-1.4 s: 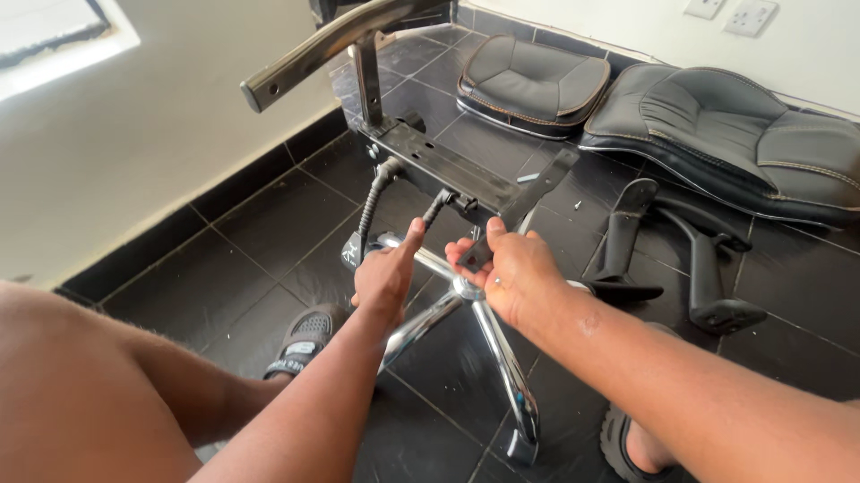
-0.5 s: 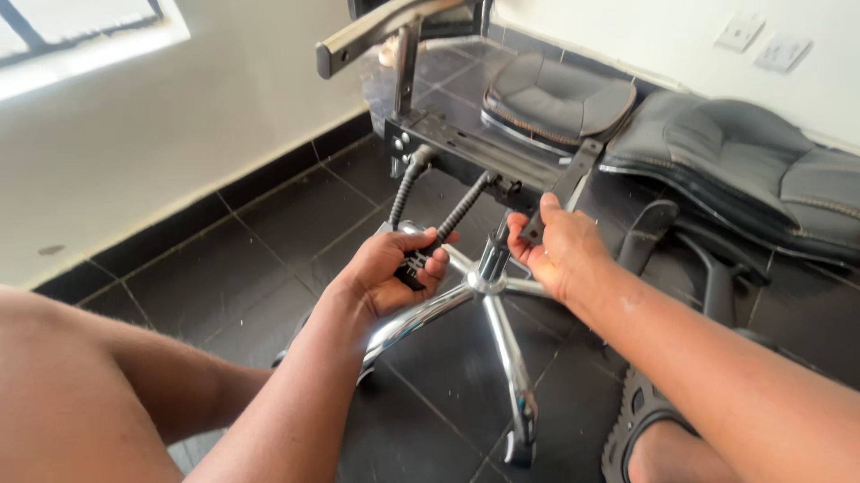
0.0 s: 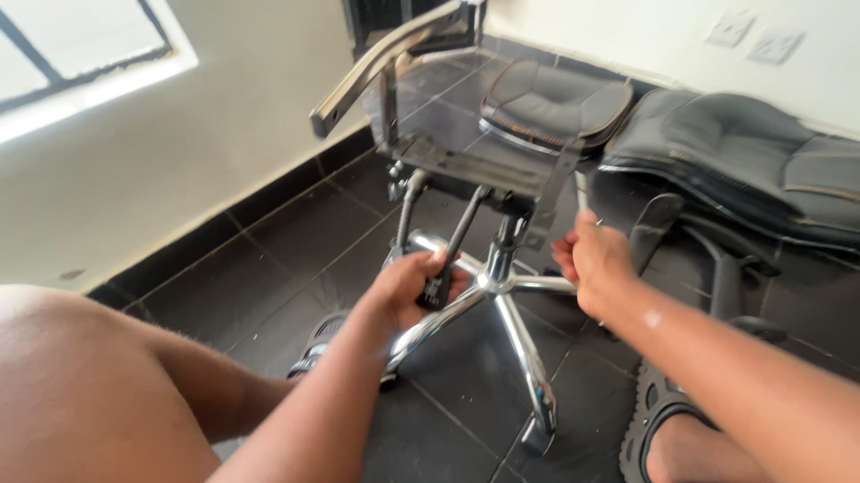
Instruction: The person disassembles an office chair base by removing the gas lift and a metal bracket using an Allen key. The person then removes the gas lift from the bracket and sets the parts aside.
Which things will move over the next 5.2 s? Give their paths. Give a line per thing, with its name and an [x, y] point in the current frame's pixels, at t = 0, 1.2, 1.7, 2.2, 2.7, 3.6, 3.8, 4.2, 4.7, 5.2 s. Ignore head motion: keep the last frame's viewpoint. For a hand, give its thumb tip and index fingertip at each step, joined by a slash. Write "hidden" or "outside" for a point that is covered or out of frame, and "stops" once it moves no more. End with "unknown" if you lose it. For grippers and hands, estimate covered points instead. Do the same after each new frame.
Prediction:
large silver Allen key: [582, 192] [474, 246] [472, 233] [481, 198] [494, 161] [487, 166] [541, 149] [558, 160] [583, 222] [481, 269]
chrome T-shaped backrest bracket: [383, 54] [394, 38] [380, 49] [380, 54] [374, 51] [370, 55] [366, 54] [367, 50] [378, 42] [379, 60]
left hand: [442, 249]/[460, 255] [422, 238]/[446, 259] [440, 263]/[447, 281] [450, 272]/[442, 262] [437, 275]/[406, 264] [438, 275]/[385, 270] [437, 274]/[377, 272] [437, 274]/[392, 273] [439, 276]/[400, 258] [405, 213]/[422, 274]
right hand: [584, 208]/[568, 229] [521, 273]/[521, 281] [518, 265]/[520, 283] [524, 240]/[516, 251] [524, 213]/[521, 241] [517, 214]/[518, 239] [532, 199]/[557, 217] [528, 217]/[564, 233] [569, 239]/[561, 255] [519, 282]/[502, 301]

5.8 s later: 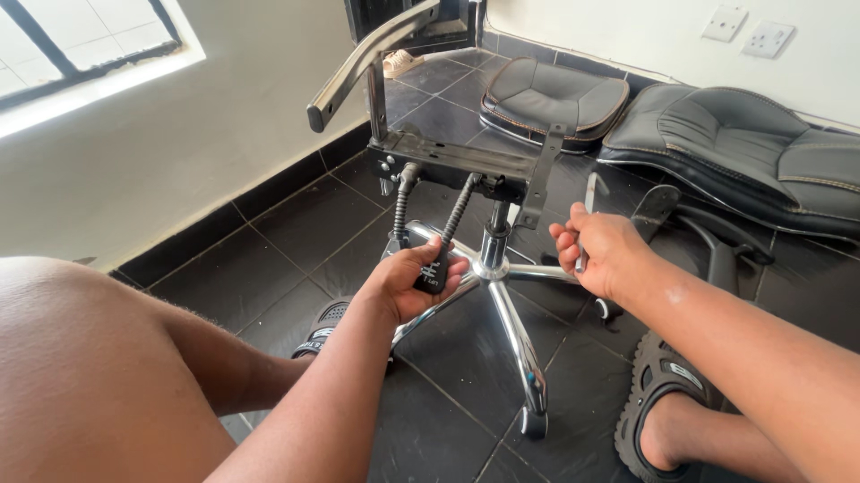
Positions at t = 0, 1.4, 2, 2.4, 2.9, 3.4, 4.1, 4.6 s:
office chair base with black seat mechanism: [484, 174] [495, 179] [500, 180] [502, 182] [505, 200] [490, 195] [490, 205] [486, 206]
large silver Allen key: [587, 215] [629, 153] [634, 148] [663, 144] [659, 173] [648, 199] [617, 156] [544, 233]
chrome T-shaped backrest bracket: [368, 54] [434, 24] [441, 21] [484, 39] [509, 49] [490, 46] [498, 56] [493, 64]
left hand: [433, 233]/[449, 247] [412, 194]/[398, 214] [446, 208]/[444, 205] [428, 218]/[439, 209] [430, 222]/[431, 209] [386, 207]/[411, 217] [380, 202]/[410, 227] [356, 207]/[408, 234]
right hand: [573, 205]/[567, 224] [592, 173]/[592, 175] [586, 192]/[595, 170] [592, 193]/[607, 207] [621, 214]/[618, 218] [620, 206]/[609, 208] [590, 207]/[600, 228] [572, 250]/[570, 257]

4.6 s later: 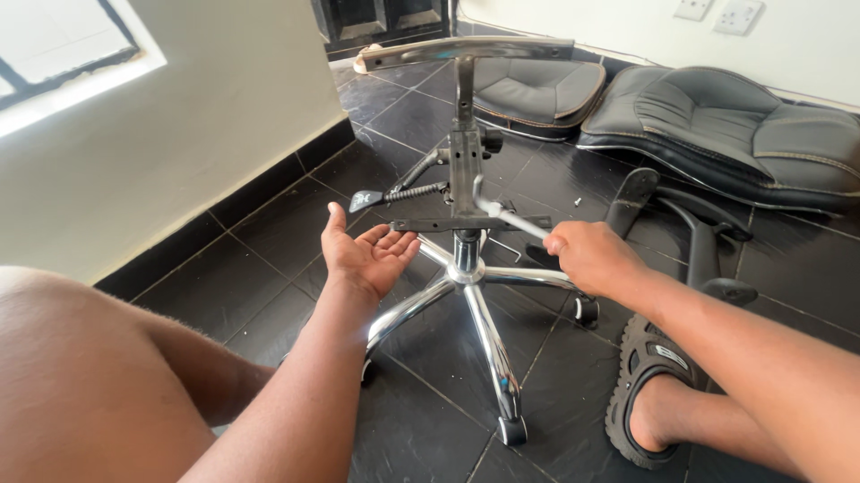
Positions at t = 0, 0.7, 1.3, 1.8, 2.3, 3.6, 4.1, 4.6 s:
office chair base with black seat mechanism: [466, 195] [467, 191] [467, 191] [469, 185] [479, 191] [449, 189] [426, 182] [407, 177]
large silver Allen key: [513, 219] [570, 318] [542, 297] [513, 290] stops
chrome T-shaped backrest bracket: [465, 50] [466, 44] [466, 44] [470, 76] [522, 52] [526, 63] [525, 85] [506, 93]
left hand: [334, 203]/[390, 227] [451, 254]/[459, 270] [450, 252]/[464, 279] [416, 225]/[408, 227] [429, 206]/[411, 196] [427, 237]/[405, 218] [391, 221]/[361, 212] [513, 134]/[501, 134]
right hand: [552, 234]/[551, 241] [582, 316]/[576, 322] [571, 316]/[568, 321] [550, 209]/[536, 204] [534, 232]/[524, 235] [623, 139]/[605, 117] [585, 183]/[558, 155] [551, 213]/[516, 168]

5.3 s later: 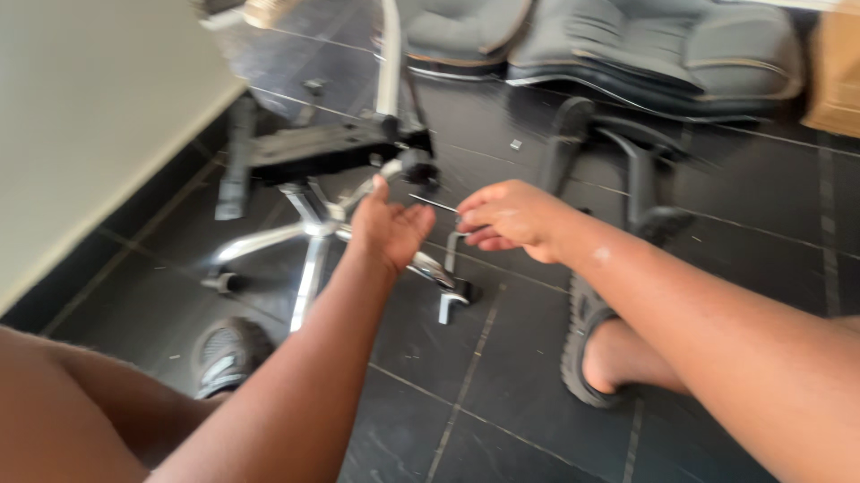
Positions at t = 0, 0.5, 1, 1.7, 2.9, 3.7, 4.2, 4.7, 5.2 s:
office chair base with black seat mechanism: [306, 161] [306, 155] [311, 172] [319, 197] [316, 204] [328, 208] [331, 200] [315, 188] [317, 180]
chrome T-shaped backrest bracket: [391, 54] [363, 64] [322, 59] [315, 143] [293, 157] [298, 147] [304, 142] [317, 218] [322, 216]
left hand: [375, 174]/[405, 204] [398, 145]/[403, 153] [369, 185]/[377, 198] [303, 226]/[327, 250] [291, 250]/[310, 265] [285, 235]/[302, 246] [301, 262]/[305, 241] [277, 272]/[287, 246] [289, 266]/[290, 246]
right hand: [470, 216]/[463, 213] [499, 212]/[491, 210] [482, 209]/[473, 206] [381, 230]/[366, 224] [381, 171]/[372, 171] [380, 239]/[378, 241] [380, 240]/[375, 239] [376, 218]/[371, 211] [386, 155]/[363, 201]

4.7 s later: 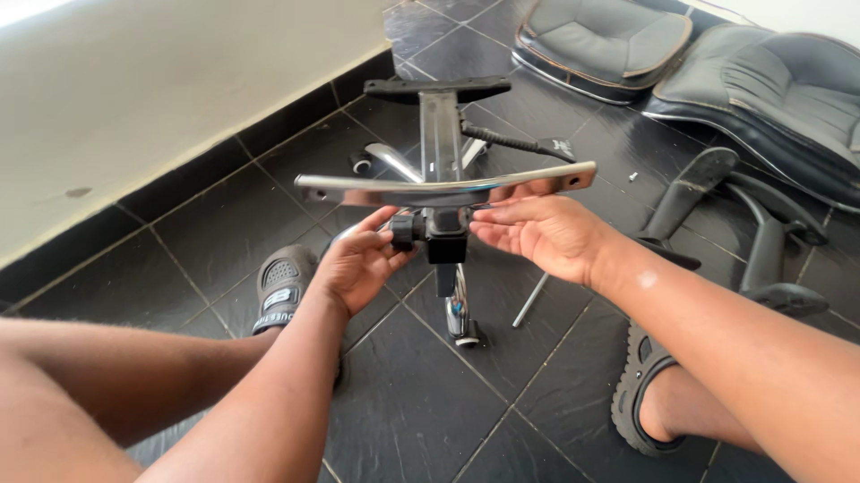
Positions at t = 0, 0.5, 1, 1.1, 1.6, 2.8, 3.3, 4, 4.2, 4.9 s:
office chair base with black seat mechanism: [441, 161] [443, 154] [442, 156] [442, 157] [444, 159] [448, 198] [440, 196] [443, 205] [442, 203] [446, 209]
chrome T-shaped backrest bracket: [446, 192] [446, 190] [446, 196] [447, 198] [446, 188] [444, 90] [442, 21] [463, 78] [461, 85] [467, 94]
left hand: [378, 231]/[389, 208] [389, 229]/[389, 209] [381, 231]/[385, 214] [382, 217]/[387, 220] [368, 197]/[373, 185] [441, 197]/[443, 181] [441, 159]/[443, 148] [425, 180]/[409, 174] [392, 204]/[385, 219] [397, 207]/[404, 209]
right hand: [496, 208]/[490, 199] [526, 148]/[485, 187] [522, 151]/[486, 198] [522, 153]/[483, 198] [534, 151]/[494, 188] [573, 81]/[534, 80] [495, 153]/[482, 145] [450, 212]/[454, 195] [448, 217]/[451, 202] [452, 201]/[450, 186]

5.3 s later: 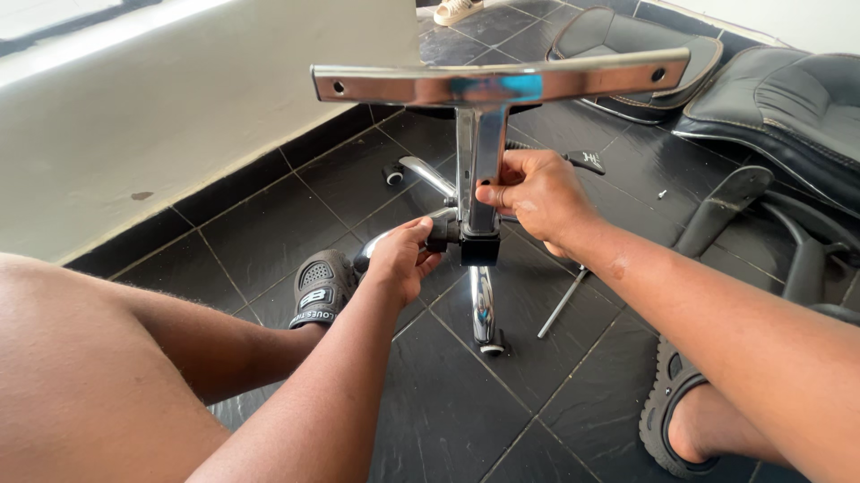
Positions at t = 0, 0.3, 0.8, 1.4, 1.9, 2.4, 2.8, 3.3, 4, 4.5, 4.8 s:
chrome T-shaped backrest bracket: [494, 86] [495, 112] [494, 114] [498, 90] [503, 65] [500, 64] [501, 62] [493, 57] [488, 77] [500, 12] [491, 11]
left hand: [425, 221]/[433, 219] [430, 221]/[431, 206] [430, 220]/[432, 218] [436, 217]/[441, 227] [441, 226]/[440, 210] [438, 227]/[439, 220] [444, 212]/[449, 234] [454, 212]/[467, 246] [458, 205]/[466, 242] [452, 213]/[460, 247] [457, 215]/[462, 243]
right hand: [477, 192]/[476, 185] [482, 206]/[481, 199] [482, 205]/[481, 199] [483, 196]/[479, 188] [489, 179]/[485, 174] [484, 178]/[482, 172] [484, 176]/[483, 172] [480, 174]/[480, 170] [479, 184]/[479, 179] [485, 128]/[485, 125] [480, 120]/[476, 114]

